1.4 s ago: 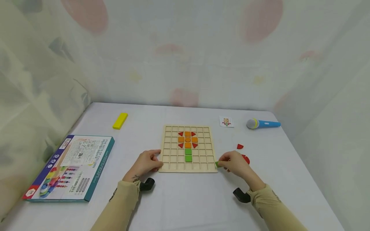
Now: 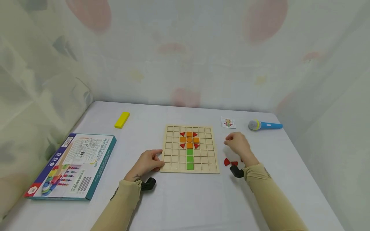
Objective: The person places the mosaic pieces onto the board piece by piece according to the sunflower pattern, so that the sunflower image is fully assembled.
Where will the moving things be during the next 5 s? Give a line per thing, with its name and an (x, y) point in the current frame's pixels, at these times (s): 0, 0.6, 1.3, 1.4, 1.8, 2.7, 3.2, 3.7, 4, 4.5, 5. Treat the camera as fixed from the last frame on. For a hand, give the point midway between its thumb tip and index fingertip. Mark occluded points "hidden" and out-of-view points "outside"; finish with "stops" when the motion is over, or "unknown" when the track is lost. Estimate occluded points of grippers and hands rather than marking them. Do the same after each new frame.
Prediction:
red quarter-circle tile: (241, 147) (241, 147) (202, 142) (199, 145) (197, 152) stops
red quarter-circle tile: (244, 158) (244, 158) (244, 158) (244, 158) (244, 158) (244, 158) (243, 158) (243, 159) (228, 156) (205, 152) (203, 153)
right hand: (221, 143) (238, 151) (199, 143) (195, 146) (193, 152) (210, 148) (242, 159) (242, 159) (234, 155) (201, 151) (199, 152)

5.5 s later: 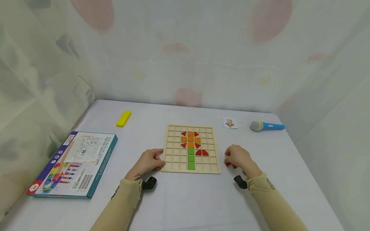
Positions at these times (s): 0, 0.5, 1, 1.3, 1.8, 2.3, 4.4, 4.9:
red quarter-circle tile: (227, 164) (226, 160) (213, 153) (200, 157) stops
red quarter-circle tile: (235, 166) (235, 166) (235, 166) (235, 166) (235, 166) (235, 166) (217, 143) (184, 148)
right hand: (221, 159) (224, 164) (209, 152) (197, 157) (195, 159) (194, 158) (207, 146) (179, 148)

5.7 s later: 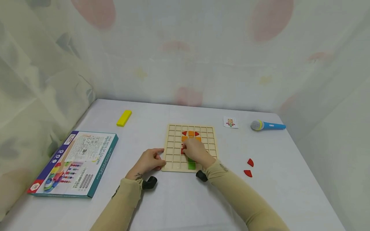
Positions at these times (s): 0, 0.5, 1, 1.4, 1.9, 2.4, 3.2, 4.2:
red quarter-circle tile: (250, 162) (250, 162) (250, 161) (232, 149) (183, 145) (177, 152) stops
red quarter-circle tile: (248, 173) (248, 173) (248, 173) (248, 173) (248, 173) (248, 173) hidden (228, 162)
right hand: (179, 150) (225, 146) (248, 165) (228, 152) (180, 146) (172, 151) (208, 151) (230, 166)

